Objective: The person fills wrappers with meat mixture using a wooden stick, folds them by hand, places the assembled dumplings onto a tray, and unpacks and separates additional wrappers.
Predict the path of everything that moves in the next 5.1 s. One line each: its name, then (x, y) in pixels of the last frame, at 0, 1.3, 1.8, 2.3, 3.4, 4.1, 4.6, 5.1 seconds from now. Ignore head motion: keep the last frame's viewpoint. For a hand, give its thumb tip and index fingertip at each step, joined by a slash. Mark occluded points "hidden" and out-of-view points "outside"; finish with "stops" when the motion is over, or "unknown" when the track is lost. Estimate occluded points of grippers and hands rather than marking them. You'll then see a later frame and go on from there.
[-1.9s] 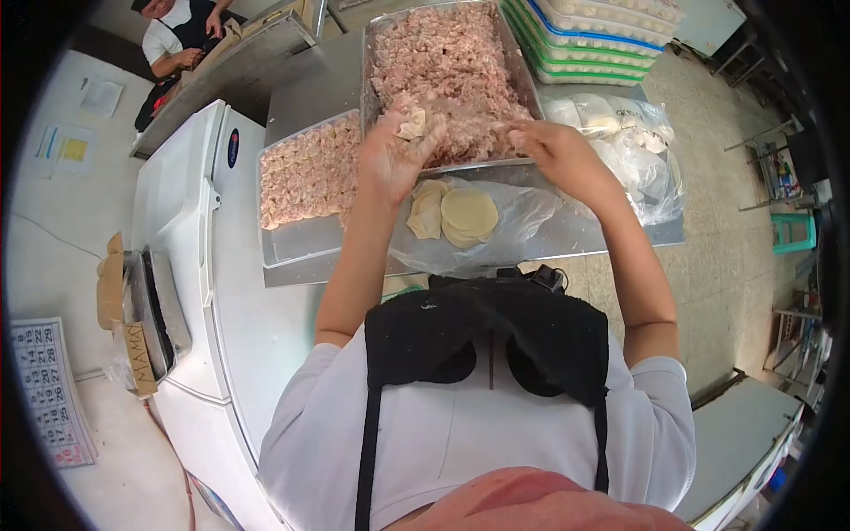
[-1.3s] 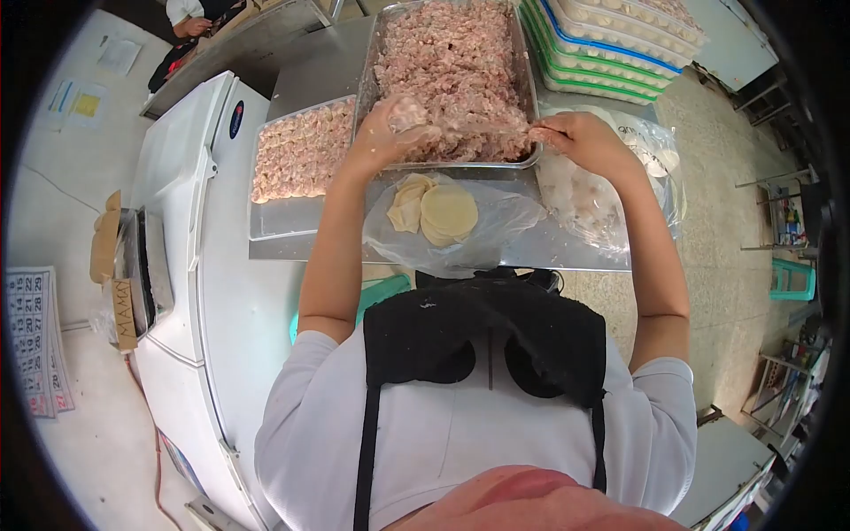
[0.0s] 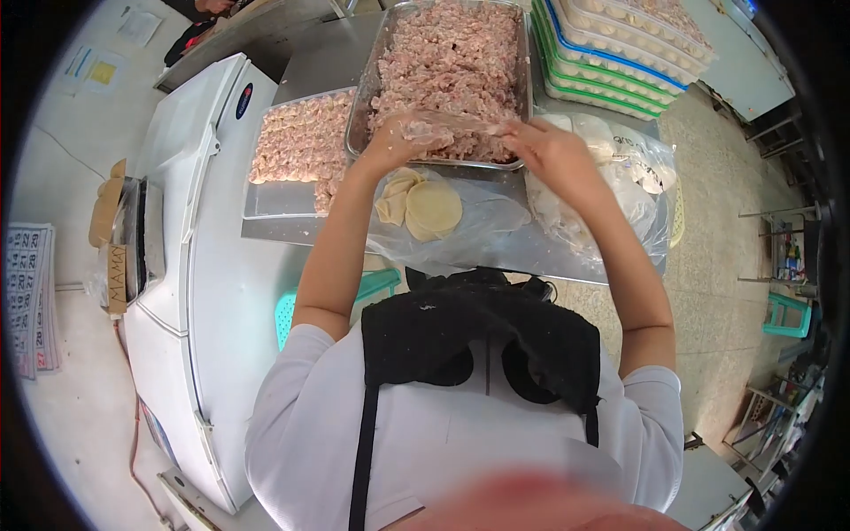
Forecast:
wooden stick: (467, 126) (297, 189) (504, 227) (460, 192) (495, 157) (485, 130) (420, 141) (439, 150)
dumpling wrapper with meat filling: (420, 130) (285, 171) (307, 187) stops
round dumpling wrapper: (434, 206) (434, 206) (434, 206) (434, 206) (441, 211) (420, 171) (422, 182) (429, 188)
left hand: (436, 142)/(423, 122) (288, 190)/(286, 165) (306, 200)/(298, 170) (296, 193)/(293, 158) (437, 210)/(437, 199) (391, 152)/(405, 154) (396, 170)/(404, 163) (403, 176)/(411, 170)
right hand: (512, 143)/(512, 127) (323, 209)/(332, 193) (498, 280)/(502, 268) (460, 224)/(463, 219) (524, 159)/(538, 165) (484, 151)/(483, 154) (412, 174)/(415, 175) (422, 179)/(426, 181)

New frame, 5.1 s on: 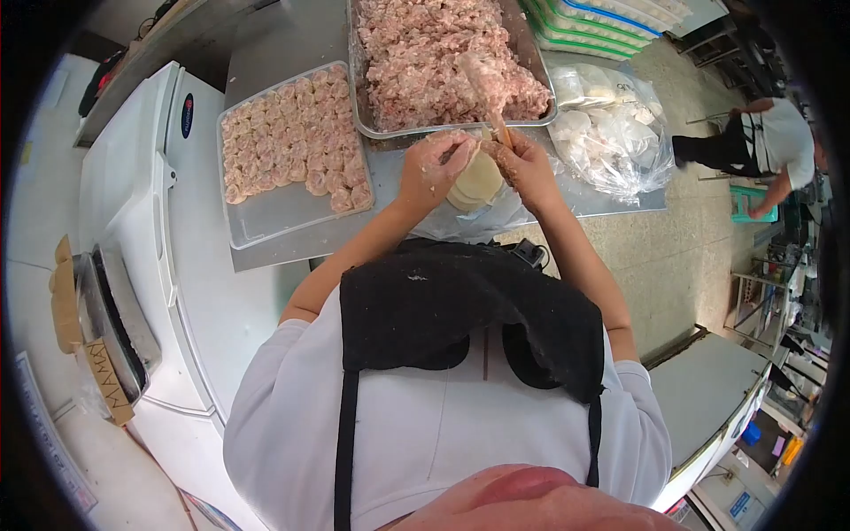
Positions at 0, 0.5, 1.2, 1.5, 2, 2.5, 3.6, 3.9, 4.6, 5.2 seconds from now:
wooden stick: (495, 113) (490, 115) (480, 119) (495, 115) (483, 116) (470, 121) (490, 93) (512, 89) (533, 90) (528, 88)
round dumpling wrapper: (475, 154) (483, 160) (475, 165) (474, 155) (478, 164) (463, 163) (433, 85) (449, 85) (517, 88) (491, 85)
left hand: (467, 145)/(468, 138) (475, 149)/(472, 146) (458, 154)/(461, 151) (448, 146)/(446, 139) (473, 164)/(473, 161) (449, 158)/(450, 155) (370, 66)/(426, 53) (383, 59)/(433, 51) (534, 110)/(528, 67) (501, 100)/(480, 70)
right hand: (486, 146)/(482, 147) (492, 150)/(486, 152) (487, 148)/(480, 139) (496, 154)/(493, 154) (483, 153)/(484, 156) (467, 159)/(469, 156) (534, 113)/(533, 102) (560, 104)/(556, 94) (587, 117)/(573, 105) (568, 96)/(563, 92)

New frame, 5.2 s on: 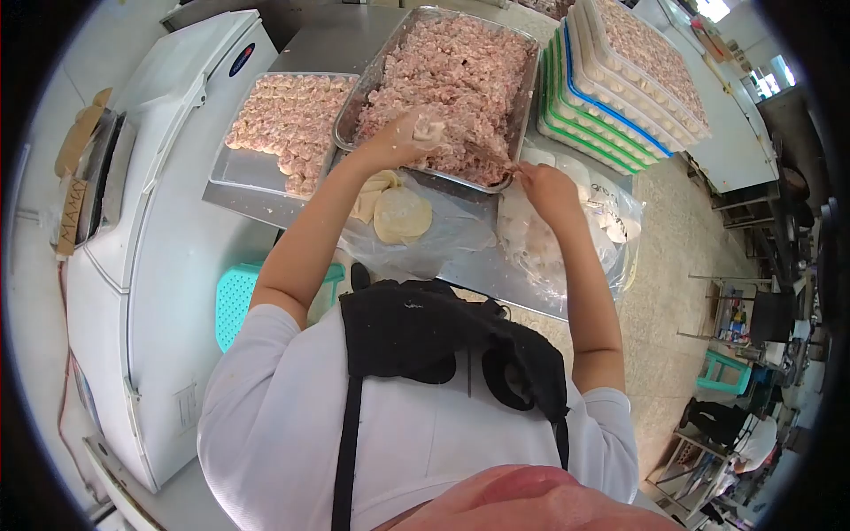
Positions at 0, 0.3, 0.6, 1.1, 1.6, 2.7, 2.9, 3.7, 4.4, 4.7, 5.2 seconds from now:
wooden stick: (487, 154) (458, 150) (444, 147) (363, 147) (395, 185) (469, 181) (498, 166) (469, 160) (447, 157) (459, 156) (467, 151)
round dumpling wrapper: (428, 130) (432, 135) (415, 128) (304, 127) (253, 171) (277, 178) stops
left hand: (441, 149)/(440, 119) (443, 160)/(450, 122) (427, 153)/(429, 116) (319, 149)/(325, 112) (257, 187)/(263, 153) (280, 174)/(285, 146) (304, 163)/(309, 140) (403, 218)/(409, 209) (358, 199)/(364, 186) (349, 178)/(354, 174) (344, 185)/(342, 178)
right hand: (523, 174)/(523, 170) (504, 182)/(500, 171) (490, 175)/(491, 158) (389, 171)/(400, 160) (398, 227)/(407, 218) (494, 186)/(503, 191) (520, 164)/(535, 170) (491, 163)/(506, 171) (462, 169)/(479, 176) (474, 164)/(490, 169) (487, 155)/(495, 160)

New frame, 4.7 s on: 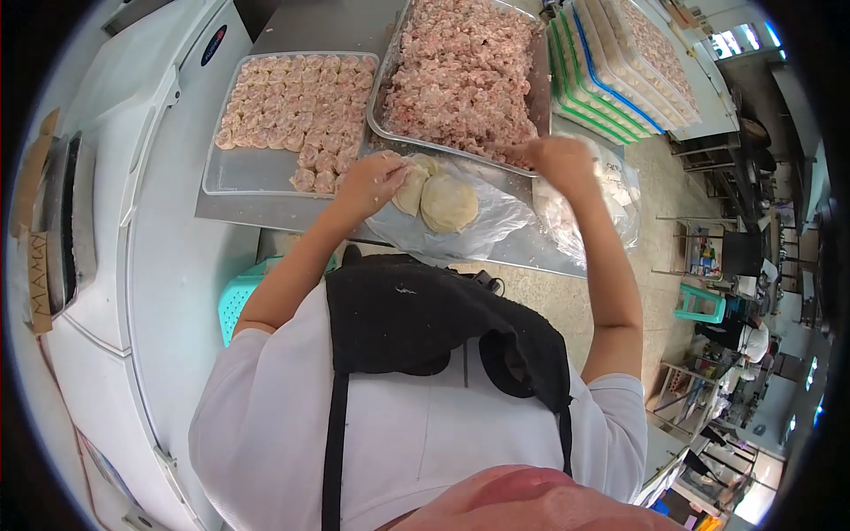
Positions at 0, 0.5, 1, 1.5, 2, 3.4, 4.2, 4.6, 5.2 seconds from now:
wooden stick: (511, 145) (520, 140) (515, 144) (516, 133) (491, 117) (520, 122) (534, 136) (473, 133) (491, 180)
round dumpling wrapper: (449, 202) (449, 202) (452, 205) (451, 156) (428, 99) (462, 106) (491, 116) (411, 116) (276, 158)
left hand: (406, 172)/(407, 166) (401, 180)/(394, 171) (449, 205)/(449, 196) (452, 140)/(452, 133) (380, 65)/(429, 64) (482, 127)/(473, 99) (511, 144)/(508, 112) (434, 141)/(424, 105) (279, 172)/(265, 137)
right hand: (529, 154)/(541, 157) (542, 145)/(544, 148) (539, 151)/(550, 155) (531, 141)/(522, 141) (523, 148)/(522, 136) (542, 149)/(538, 135) (572, 165)/(570, 154) (511, 166)/(510, 148) (504, 217)/(502, 207)

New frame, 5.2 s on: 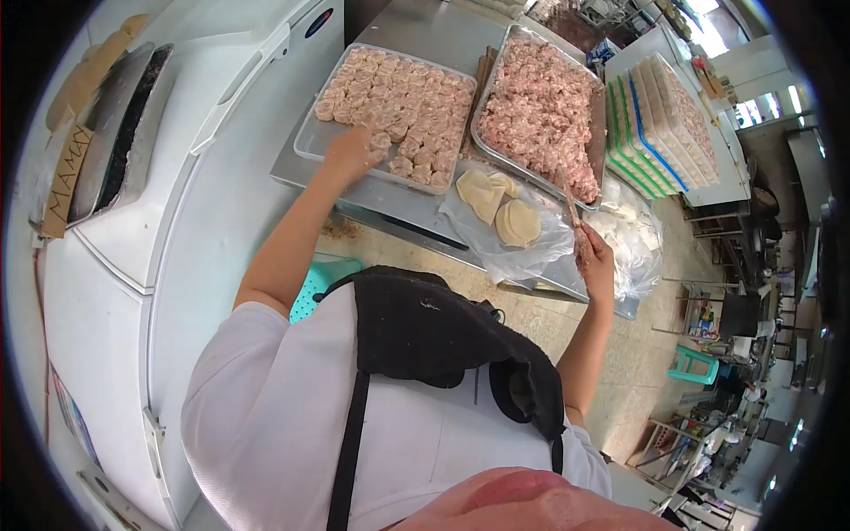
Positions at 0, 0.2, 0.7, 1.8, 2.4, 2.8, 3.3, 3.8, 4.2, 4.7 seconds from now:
wooden stick: (570, 202) (565, 208) (597, 182) (576, 189) (571, 147) (559, 153) (607, 167) (602, 162) (615, 174) (562, 152)
round dumpling wrapper: (489, 186) (489, 186) (489, 186) (515, 174) (562, 120) (532, 122) (576, 129) (562, 150) (580, 156) (526, 132)
left hand: (381, 154)/(374, 118) (389, 153)/(382, 120) (388, 145)/(393, 116) (518, 162)/(510, 163) (546, 85)/(566, 97) (507, 85)/(544, 106) (584, 139)/(584, 104) (574, 167)/(563, 146) (591, 176)/(595, 149) (541, 159)/(539, 131)
right hand: (578, 232)/(574, 225) (575, 236)/(569, 229) (603, 209)/(602, 202) (591, 198)/(593, 203) (578, 161)/(573, 156) (583, 183)/(582, 170) (624, 181)/(614, 177) (623, 193)/(621, 187) (635, 200)/(630, 193) (597, 179)/(594, 167)

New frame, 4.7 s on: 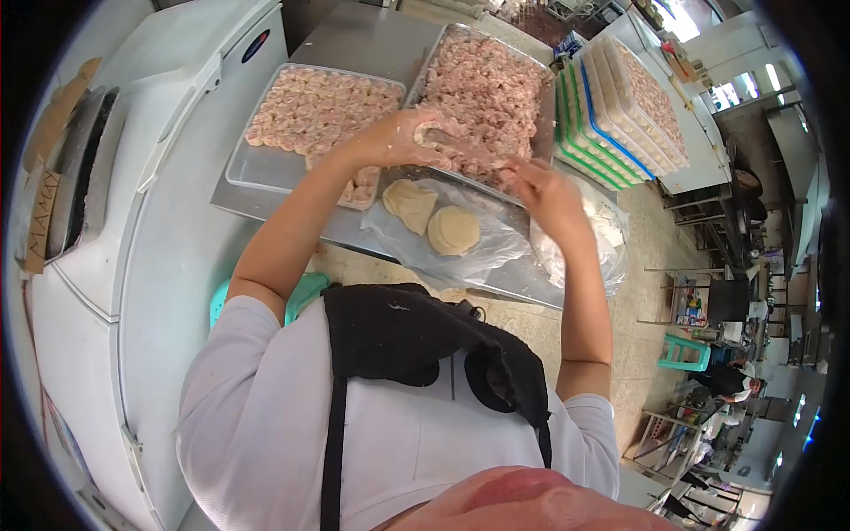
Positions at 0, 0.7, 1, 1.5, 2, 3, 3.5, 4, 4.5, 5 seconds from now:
wooden stick: (470, 151) (478, 204) (492, 206) (553, 186) (526, 195) (525, 178) (512, 172) (518, 166) (503, 165) (554, 169)
round dumpling wrapper: (429, 135) (277, 156) (293, 162) (300, 160) (300, 160) hidden hidden hidden hidden hidden
round dumpling wrapper: hidden (457, 228) (457, 228) (457, 228) (457, 228) (449, 168) (436, 190) (459, 157) (472, 132) (508, 130)
left hand: (446, 162)/(446, 132) (280, 173)/(278, 139) (297, 167)/(292, 133) (406, 197)/(415, 173) (420, 215)/(419, 209) (440, 132)/(448, 140) (439, 181)/(446, 175) (464, 134)/(474, 134) (443, 96)/(476, 108) (536, 152)/(523, 115)
right hand: (514, 176)/(513, 163) (488, 236)/(488, 230) (497, 228)/(490, 228) (570, 191)/(582, 197) (546, 203)/(553, 212) (531, 173)/(513, 183) (521, 179)/(499, 191) (530, 175)/(506, 183) (529, 193)/(530, 183) (577, 188)/(566, 183)

